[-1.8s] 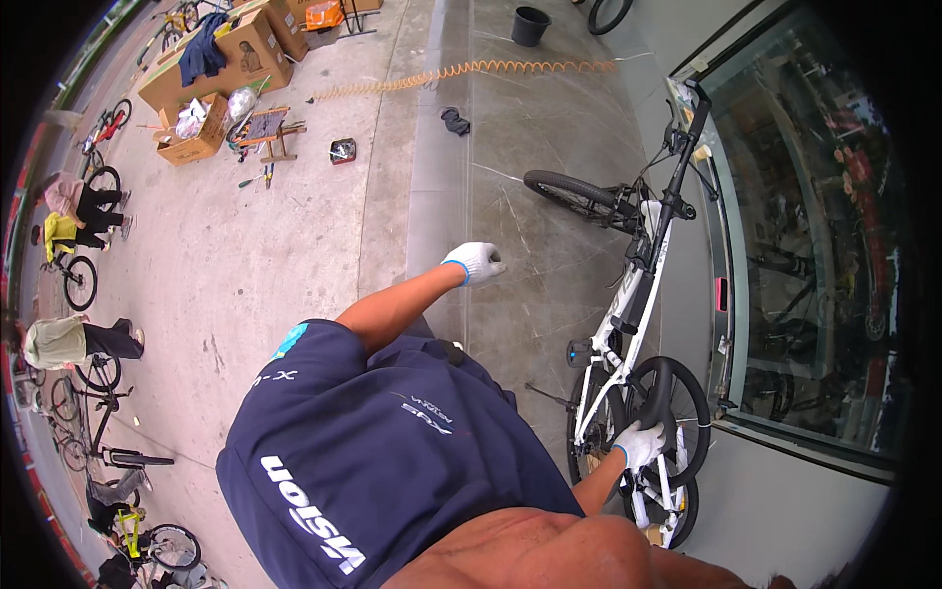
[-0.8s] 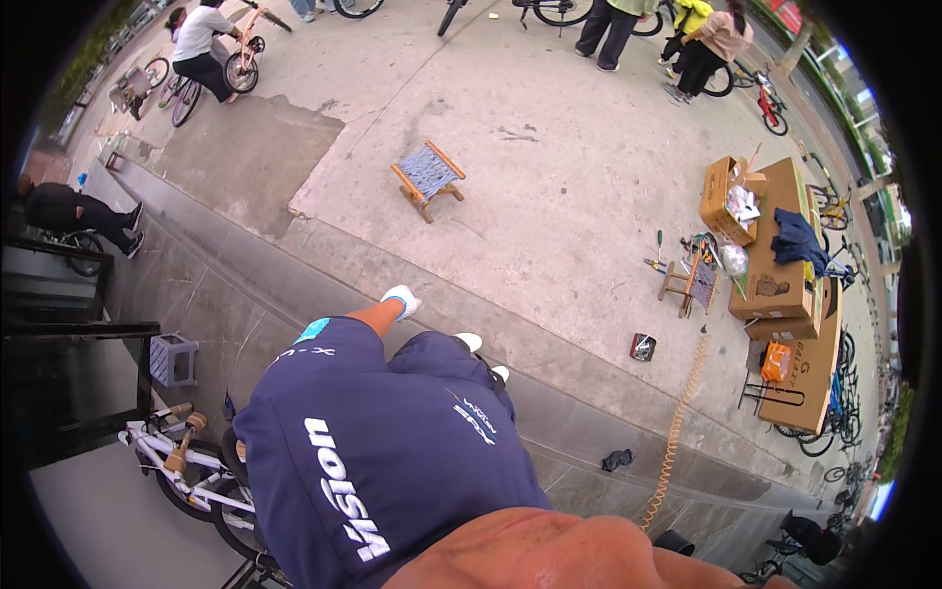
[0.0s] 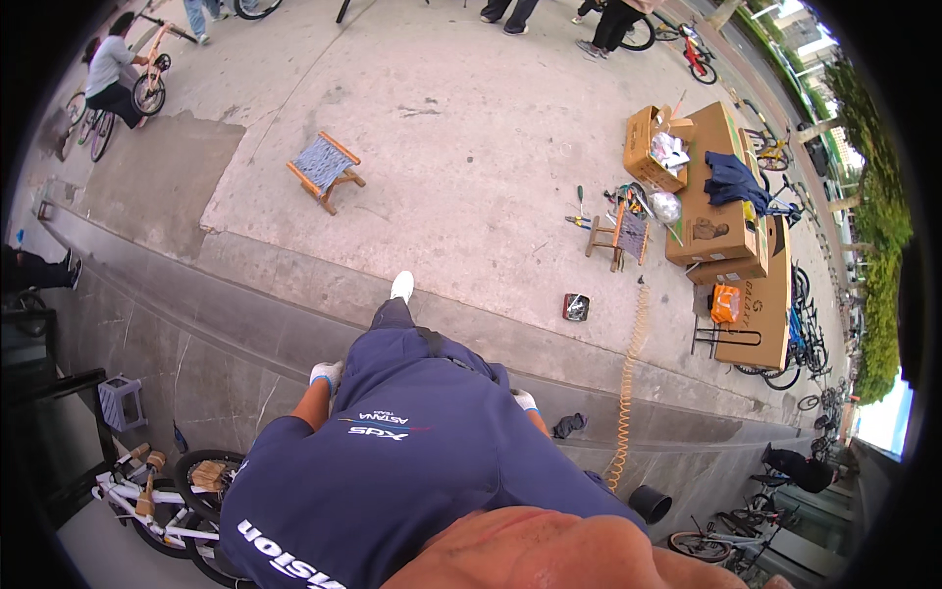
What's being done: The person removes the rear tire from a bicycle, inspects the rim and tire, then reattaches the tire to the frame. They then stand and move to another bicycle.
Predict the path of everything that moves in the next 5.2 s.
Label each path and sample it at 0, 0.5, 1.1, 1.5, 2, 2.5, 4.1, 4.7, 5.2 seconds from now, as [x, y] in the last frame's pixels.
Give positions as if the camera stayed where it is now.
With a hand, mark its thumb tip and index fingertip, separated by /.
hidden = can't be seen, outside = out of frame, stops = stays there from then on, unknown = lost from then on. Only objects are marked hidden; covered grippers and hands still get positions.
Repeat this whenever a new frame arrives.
left hand: [342, 359]/[338, 369] [372, 222]/[366, 231] [443, 191]/[438, 195] [510, 136]/[506, 138] [576, 132]/[574, 130] [574, 218]/[576, 213] [364, 315]/[374, 311] [221, 416]/[226, 410] [177, 432]/[180, 425]
right hand: [503, 389]/[504, 391] [521, 320]/[516, 321] [559, 282]/[554, 286] [599, 215]/[594, 221] [503, 238]/[494, 237] [410, 201]/[409, 194] [240, 277]/[245, 274] [154, 297]/[154, 296] [114, 412]/[117, 409]

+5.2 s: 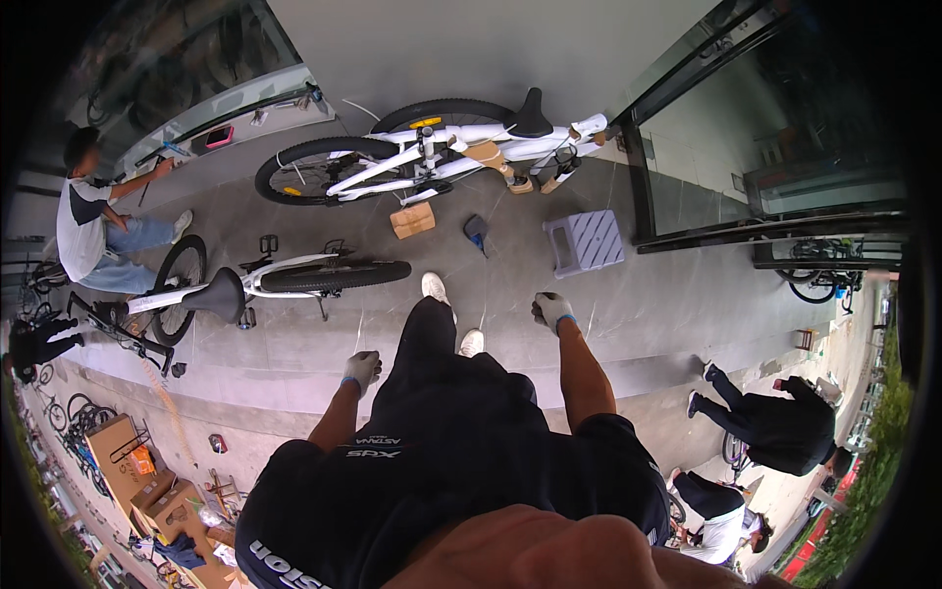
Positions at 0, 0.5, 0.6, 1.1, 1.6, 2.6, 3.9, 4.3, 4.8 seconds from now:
black bicycle saddle with seatpost: [530, 116] [528, 120] [528, 120] [584, 99] [483, 109] [519, 386] [446, 467] [387, 485] [327, 524]
small brown cardboard box: [412, 219] [412, 219] [412, 219] [412, 219] [412, 219] [420, 225] hidden [274, 369] [246, 421]
left hand: [378, 354]/[380, 358] [351, 318]/[354, 322] [347, 318]/[349, 323] [399, 269]/[399, 275] [470, 182]/[452, 171] [553, 388]/[565, 395] [464, 440]/[480, 433] [411, 461]/[421, 457] [344, 502]/[348, 504]
right hand: [534, 294]/[532, 297] [540, 135]/[535, 143] [545, 136]/[540, 143] [619, 130]/[607, 131] [520, 86]/[501, 116] [437, 224]/[429, 206] [374, 305]/[360, 283] [280, 381]/[267, 364] [242, 438]/[230, 421]

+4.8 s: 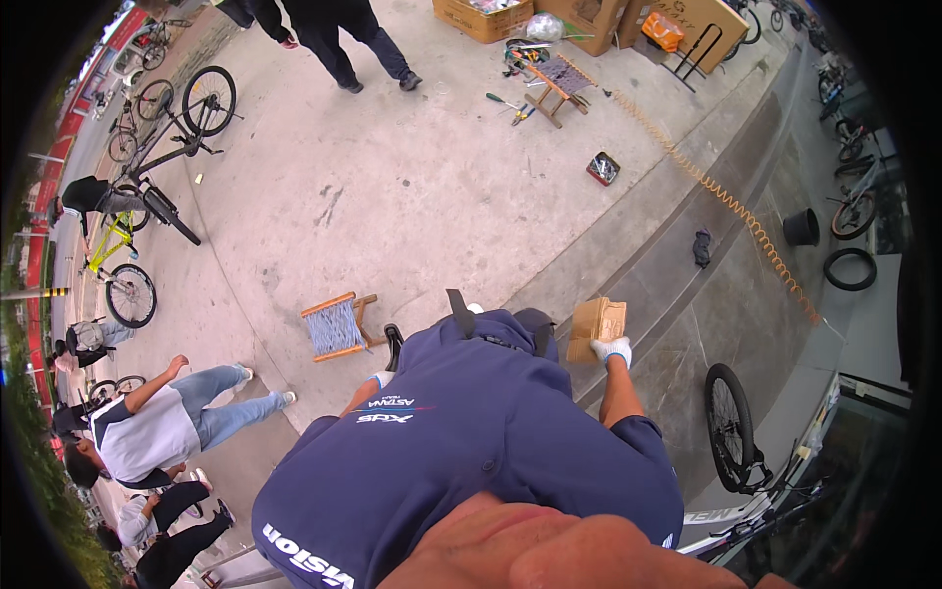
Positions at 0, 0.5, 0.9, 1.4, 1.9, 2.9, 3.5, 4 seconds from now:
black bicycle saddle with seatpost: [393, 348] [405, 206] [412, 172] [380, 63] outside hidden [411, 133] [377, 208]
small brown cardboard box: [595, 328] [588, 275] [554, 130] [513, 68] [504, 39] [504, 39] hidden hidden
left hand: [401, 374]/[395, 384] [410, 230]/[409, 245] [408, 187]/[402, 198] [380, 78]/[376, 83] [416, 8]/[410, 12] [493, 30]/[488, 31] [485, 74]/[486, 75] [573, 199]/[570, 195]
right hand: [591, 346]/[618, 344] [579, 277]/[589, 281] [552, 110]/[572, 110] [507, 35]/[527, 34] [509, 57]/[515, 65] [406, 85]/[403, 91] [419, 135]/[413, 143] [383, 220]/[385, 220]

